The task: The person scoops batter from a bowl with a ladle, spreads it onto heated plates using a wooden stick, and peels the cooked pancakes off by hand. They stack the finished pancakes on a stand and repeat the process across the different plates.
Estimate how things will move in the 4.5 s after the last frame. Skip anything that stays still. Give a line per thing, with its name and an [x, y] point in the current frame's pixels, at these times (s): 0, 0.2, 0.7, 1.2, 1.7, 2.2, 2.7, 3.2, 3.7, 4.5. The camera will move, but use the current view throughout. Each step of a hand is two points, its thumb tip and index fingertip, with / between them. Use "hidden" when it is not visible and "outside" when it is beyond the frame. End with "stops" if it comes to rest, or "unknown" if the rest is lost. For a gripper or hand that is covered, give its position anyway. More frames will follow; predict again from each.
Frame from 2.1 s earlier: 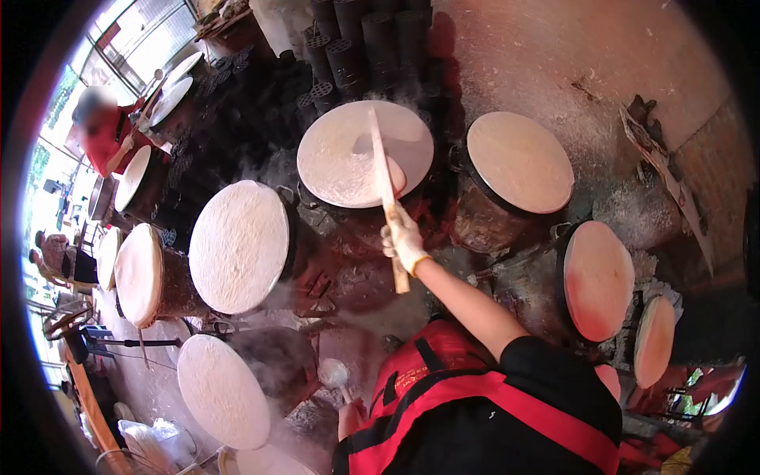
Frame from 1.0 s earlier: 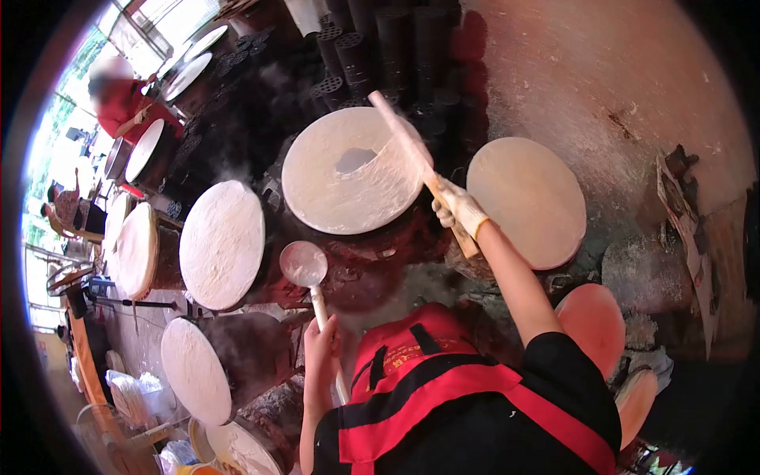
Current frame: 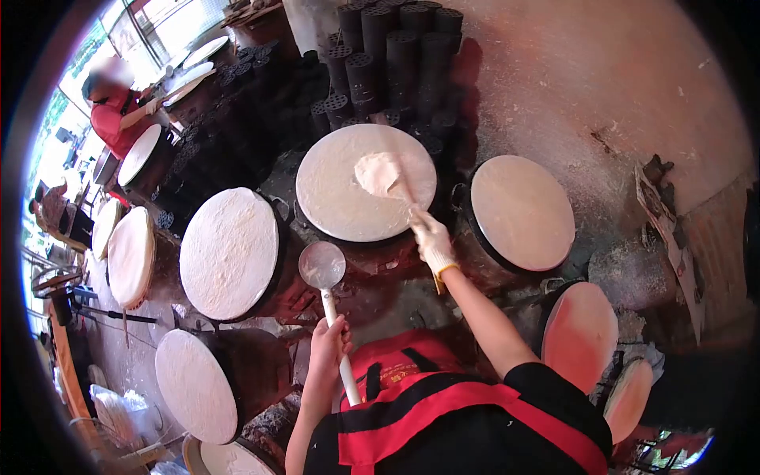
long wooden spreading stick: [411, 209] [386, 214] [431, 227] [403, 233] [399, 240] [396, 263] [371, 292] [571, 288] [702, 407] [624, 455]
metal ladle with pale handle: [331, 315] [334, 310] [335, 242] [316, 244] [304, 346] [309, 349] [347, 331] [520, 311] [572, 298] [555, 391]
large thin round pancake: [581, 335] [581, 335] [581, 335] [581, 335] [581, 335] [581, 335] [581, 335] [581, 335] [660, 382] [632, 408]
left hand: [342, 317]/[342, 320] [345, 314]/[346, 315] [342, 239]/[342, 248] [321, 239]/[325, 242] [311, 348]/[310, 351] [314, 351]/[318, 352] [348, 332]/[358, 331] [515, 309]/[522, 315] [571, 297]/[571, 303] [552, 394]/[555, 393]
right hand: [411, 222]/[414, 214] [402, 238]/[400, 227] [447, 259]/[446, 244] [413, 262]/[414, 243] [420, 276]/[422, 263] [407, 276]/[401, 278] [399, 334]/[398, 317] [559, 320]/[571, 318] [697, 400]/[694, 404] [616, 441]/[615, 439]

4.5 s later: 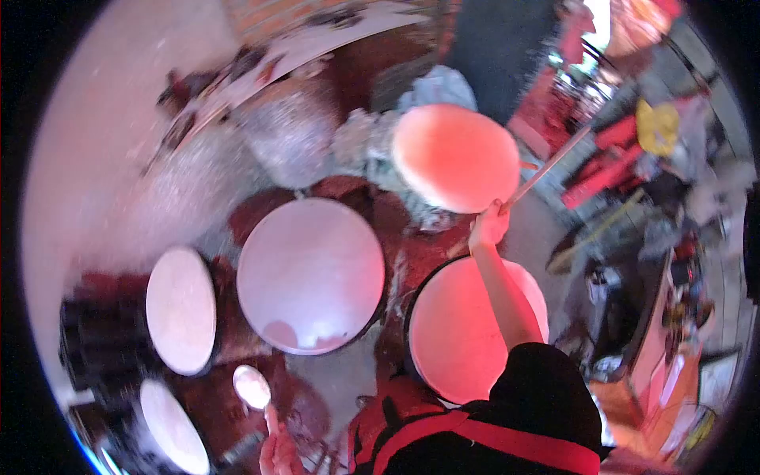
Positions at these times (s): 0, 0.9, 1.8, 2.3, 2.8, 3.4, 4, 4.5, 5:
long wooden spreading stick: [530, 183] outside outside outside outside outside outside outside [295, 399]
metal ladle with pale handle: [271, 418] outside outside outside outside hidden outside outside outside
left hand: [269, 426]/[275, 416] outside outside outside outside unknown
right hand: [494, 200]/[491, 199] [320, 347]/[321, 338] outside outside outside outside outside outside [395, 429]/[378, 413]

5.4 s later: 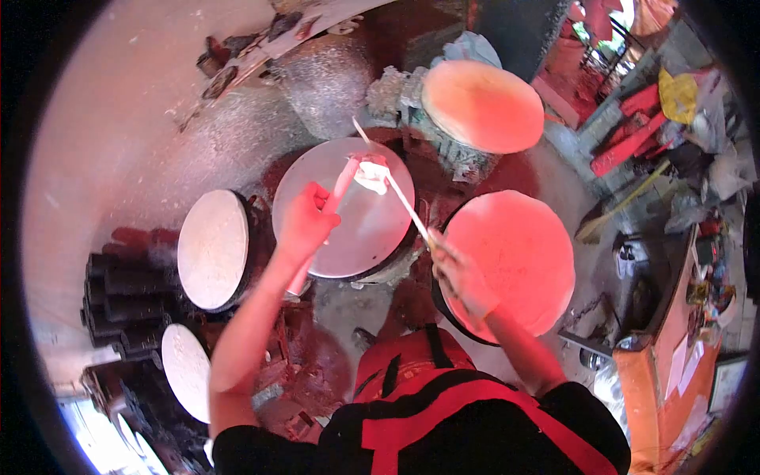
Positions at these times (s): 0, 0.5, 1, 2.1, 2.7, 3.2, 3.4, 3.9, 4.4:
long wooden spreading stick: [411, 214] [373, 215] [348, 238] [371, 233] [374, 192] [366, 184] [348, 211] [390, 221] [282, 262]
metal ladle with pale handle: [332, 204] [220, 132] [82, 236] [257, 321] [273, 338] [280, 345] [287, 355] [281, 351] [244, 379]
left hand: [334, 215]/[326, 202] [219, 118]/[227, 128] [87, 184]/[88, 190] [267, 325]/[267, 329] [290, 339]/[290, 334] [293, 349]/[295, 340] [302, 363]/[304, 354] [296, 362]/[298, 352] [254, 391]/[258, 383]
right hand: [433, 258]/[431, 237] [378, 256]/[382, 242] [352, 268]/[360, 253] [370, 248]/[379, 236] [372, 215]/[372, 204] [379, 200]/[375, 199] [393, 215]/[384, 212] [400, 250]/[396, 240] [290, 300]/[285, 288]

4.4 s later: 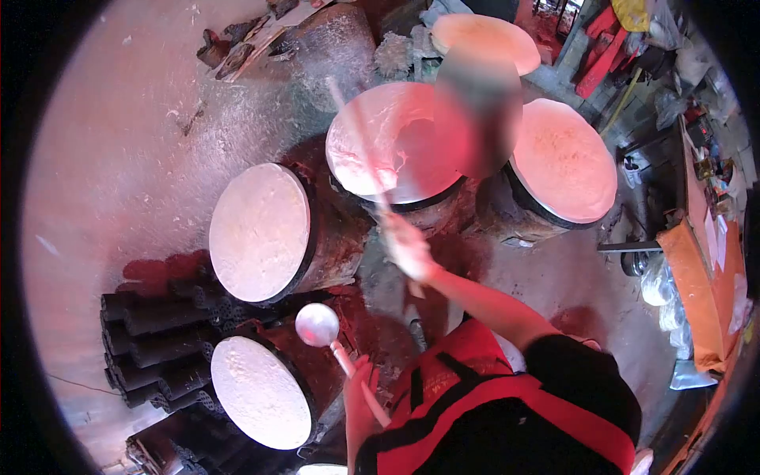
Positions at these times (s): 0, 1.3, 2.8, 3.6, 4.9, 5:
long wooden spreading stick: [375, 184] [423, 206] [473, 144] [486, 166] [563, 35] outside
metal ladle with pale handle: [344, 360] [391, 324] [414, 268] [369, 207] [550, 225] [547, 212]
large thin round pancake: [563, 160] [563, 160] [563, 160] [563, 160] [598, 140] [597, 109]
left hand: [364, 368]/[362, 359] [411, 337]/[409, 327] [420, 269]/[423, 270] [371, 199]/[378, 203] [546, 229]/[554, 226] [544, 212]/[550, 210]
right hand: [394, 224]/[382, 215] [453, 219]/[441, 210] [477, 155]/[468, 152] [482, 181]/[479, 171] [588, 84]/[587, 88] [582, 49]/[581, 49]

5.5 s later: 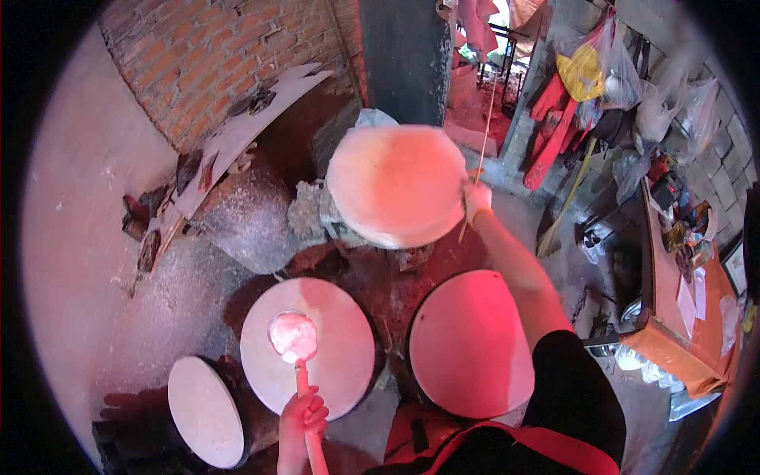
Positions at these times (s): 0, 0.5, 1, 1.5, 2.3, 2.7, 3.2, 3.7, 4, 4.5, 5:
long wooden spreading stick: [483, 152] [472, 193] [566, 363] [568, 347] [522, 365] [518, 371] [525, 368] [541, 361] [537, 335] [543, 374] [575, 401]
metal ladle with pale handle: [303, 389] [348, 393] [535, 390] [523, 339] outside outside outside outside outside outside outside
left hand: [309, 396]/[316, 390] [353, 398]/[359, 390] [540, 398]/[533, 388] [526, 341]/[519, 337] outside outside outside outside outside outside outside
right hand: [463, 181]/[463, 184] [453, 222]/[452, 229] [607, 367]/[602, 353] [577, 380]/[577, 362] [532, 378]/[525, 362] [528, 387]/[521, 373] [540, 378]/[530, 369] [568, 360]/[552, 356] [555, 340]/[541, 337] [581, 359]/[566, 360] [594, 419]/[582, 419]

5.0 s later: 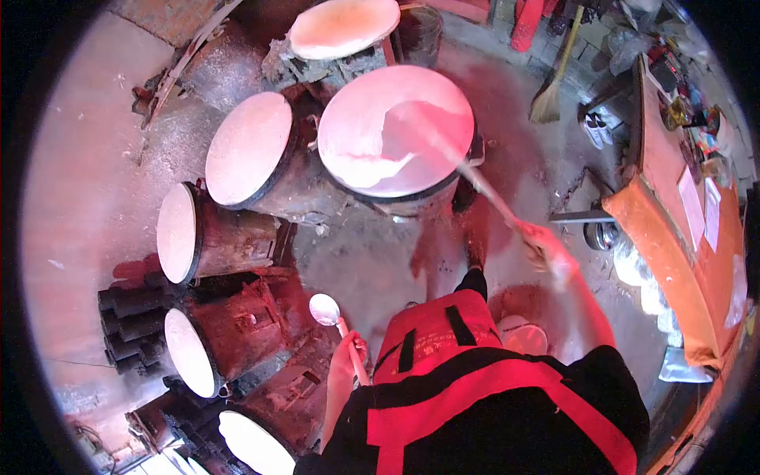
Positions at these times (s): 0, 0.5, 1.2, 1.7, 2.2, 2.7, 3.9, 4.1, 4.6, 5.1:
long wooden spreading stick: [481, 184] [334, 184] [419, 197] [460, 157] [472, 136] [440, 145] [481, 179] [489, 175] [469, 175] [336, 245]
metal ladle with pale handle: [346, 335] [334, 400] [353, 359] [398, 312] [377, 297] [369, 294] [411, 212] [419, 207] [384, 252] [315, 344]
left hand: [350, 333]/[353, 337] [336, 395]/[343, 395] [362, 361]/[365, 357] [408, 314]/[409, 310] [390, 297]/[395, 294] [373, 298]/[379, 296] [417, 206]/[416, 210] [429, 201]/[428, 205] [388, 246]/[395, 242] [315, 340]/[317, 345]
right hand: [515, 226]/[501, 225] [329, 210]/[327, 199] [436, 232]/[431, 216] [498, 184]/[484, 175] [476, 156]/[475, 140] [450, 175]/[453, 159] [520, 217]/[514, 202] [511, 219]/[503, 206] [504, 214]/[495, 196] [396, 257]/[380, 237]

